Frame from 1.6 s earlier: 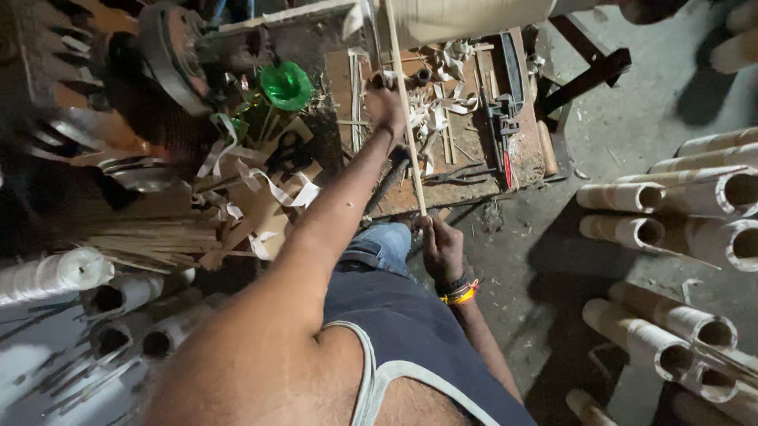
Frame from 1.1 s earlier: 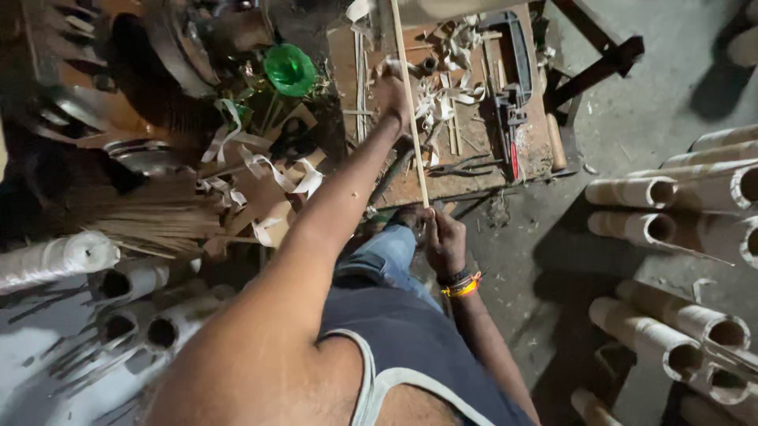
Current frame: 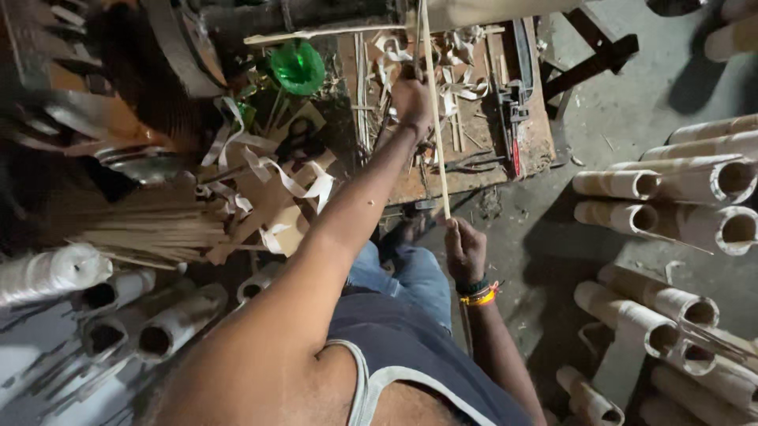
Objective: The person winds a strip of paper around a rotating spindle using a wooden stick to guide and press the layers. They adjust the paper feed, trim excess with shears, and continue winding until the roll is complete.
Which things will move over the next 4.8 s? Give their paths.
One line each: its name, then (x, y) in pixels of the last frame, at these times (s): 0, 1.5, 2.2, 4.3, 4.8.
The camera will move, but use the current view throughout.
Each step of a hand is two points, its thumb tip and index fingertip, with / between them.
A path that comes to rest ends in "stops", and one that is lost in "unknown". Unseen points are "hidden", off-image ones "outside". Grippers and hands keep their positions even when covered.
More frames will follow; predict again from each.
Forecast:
long paper strip: (436, 118) (446, 71) (435, 61) (436, 60) (432, 52)
flat metal blade: (416, 45) (423, 41) (368, 82) hidden hidden
left hand: (422, 60)/(429, 66) (431, 76)/(431, 72) (386, 107)/(382, 120) unknown
right hand: (455, 220)/(446, 222) (461, 161)/(446, 167) (447, 141)/(437, 147) (431, 89)/(426, 109) (433, 93)/(426, 103)

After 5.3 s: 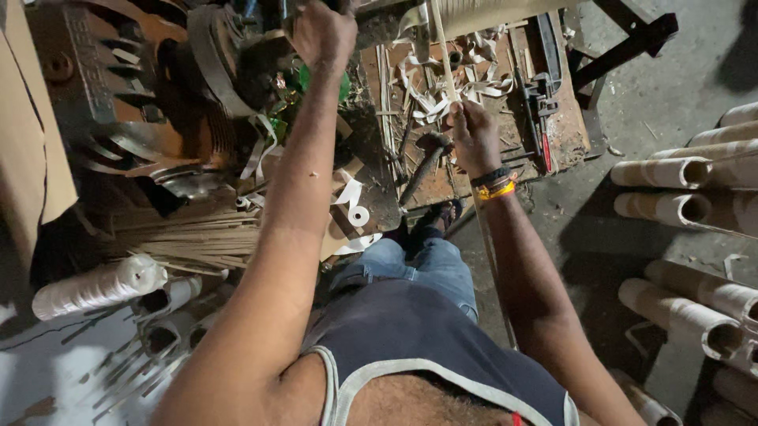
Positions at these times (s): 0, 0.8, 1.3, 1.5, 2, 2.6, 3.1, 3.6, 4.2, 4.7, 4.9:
long paper strip: (448, 69) (448, 9) (441, 29) (465, 5) (366, 87) (132, 280) stops
flat metal blade: hidden (247, 112) (307, 204) (318, 197) (370, 165) (367, 175) stops
left hand: outside (290, 95)/(286, 107) (330, 220)/(312, 233) (345, 206)/(323, 213) (366, 199)/(344, 192) (253, 234)/(251, 220) (244, 221)/(250, 208) (236, 228)/(239, 203) (294, 239)/(303, 231) (245, 222)/(250, 215) (243, 226)/(247, 218)
right hand: (450, 95)/(444, 107) (434, 98)/(426, 120) (443, 94)/(426, 114) (459, 85)/(438, 96) (487, 81)/(506, 54) (425, 121)/(433, 130) (433, 141)/(440, 149) (438, 142)/(438, 145) (386, 180)/(391, 182) (395, 185)/(401, 187) (400, 187)/(406, 188)

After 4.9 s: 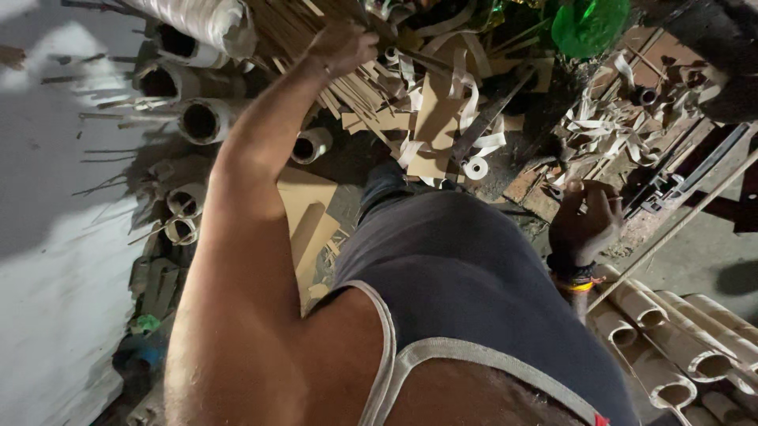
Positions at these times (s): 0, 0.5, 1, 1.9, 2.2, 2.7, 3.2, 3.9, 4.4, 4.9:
short thin paper strip: hidden hidden (363, 20) (425, 179) (591, 189) outside outside (742, 146) outside (691, 165)
left hand: (365, 57)/(373, 52) (361, 46)/(373, 35) (386, 59)/(395, 54) (515, 180)/(552, 162) (565, 199)/(600, 188) (733, 243)/outside outside outside outside (669, 174)/(696, 167)
right hand: (580, 182)/(580, 186) (574, 183)/(574, 187) (571, 180)/(570, 186) (570, 172)/(569, 159) (623, 204)/(625, 188) outside outside outside outside (747, 159)/outside

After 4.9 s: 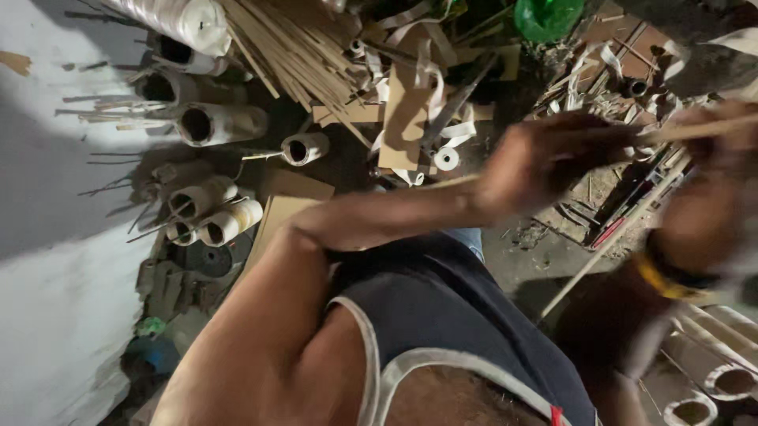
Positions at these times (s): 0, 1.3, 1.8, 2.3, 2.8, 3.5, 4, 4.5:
black-handled shears: hidden (441, 77) (499, 78) (446, 115) (472, 136) (452, 172) (409, 162) (403, 156)
short thin paper strip: (628, 140) (246, 169) (254, 164) (374, 132) (435, 90) (380, 48) (324, 45) (334, 73)
left hand: (602, 153)/(629, 141) (257, 159)/(257, 150) (278, 142)/(277, 133) (406, 153)/(418, 118) (434, 96)/(441, 88) (393, 34)/(400, 37) (391, 47)/(404, 39) (412, 99)/(420, 90)
right hand: (697, 128)/(712, 118) (461, 86)/(452, 46) (515, 86)/(520, 57) (471, 128)/(472, 140) (501, 170)/(483, 176) (474, 219)/(448, 189) (408, 215)/(415, 167) (390, 207)/(402, 175)

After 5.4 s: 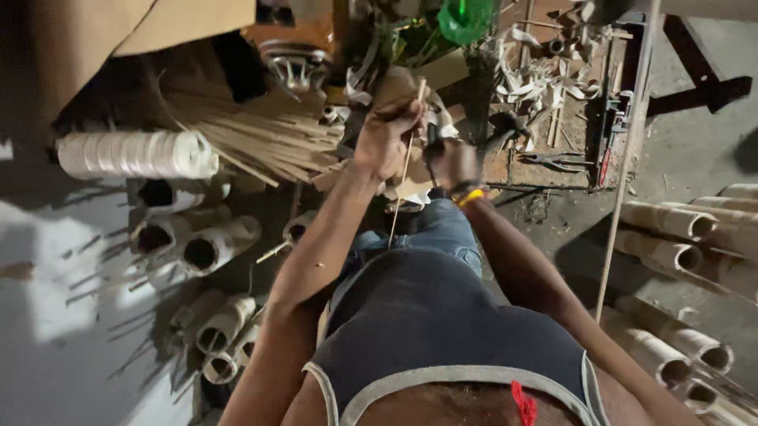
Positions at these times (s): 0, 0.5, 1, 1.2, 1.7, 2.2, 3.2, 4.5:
black-handled shears: (432, 136) (426, 125) (419, 113) stops
short thin paper strip: (407, 160) (479, 154) (581, 49) (572, 45) (572, 50) (571, 68) (603, 1) outside
left hand: (417, 108)/(426, 97) (488, 117)/(501, 116) (566, 64)/(578, 72) (552, 74)/(556, 75) (554, 87)/(562, 89) (546, 106)/(545, 116) (561, 21)/(560, 4) outside
right hand: (421, 143)/(432, 128) (531, 82)/(527, 69) outside outside outside outside (651, 3)/outside (696, 5)/outside

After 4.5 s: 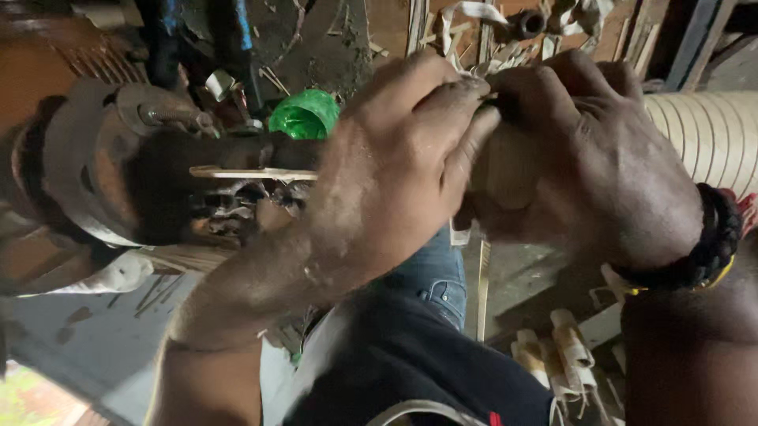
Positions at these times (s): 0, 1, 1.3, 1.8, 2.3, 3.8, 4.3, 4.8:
short thin paper strip: (480, 101) (486, 155) (482, 142) (487, 68) hidden outside outside outside
left hand: (475, 146)/(465, 109) (472, 228)/(486, 192) (461, 176)/(490, 115) (477, 53)/(476, 54) unknown
right hand: (493, 225)/(505, 79) (478, 201)/(517, 82) (479, 213)/(518, 86) (486, 201)/(505, 53) unknown

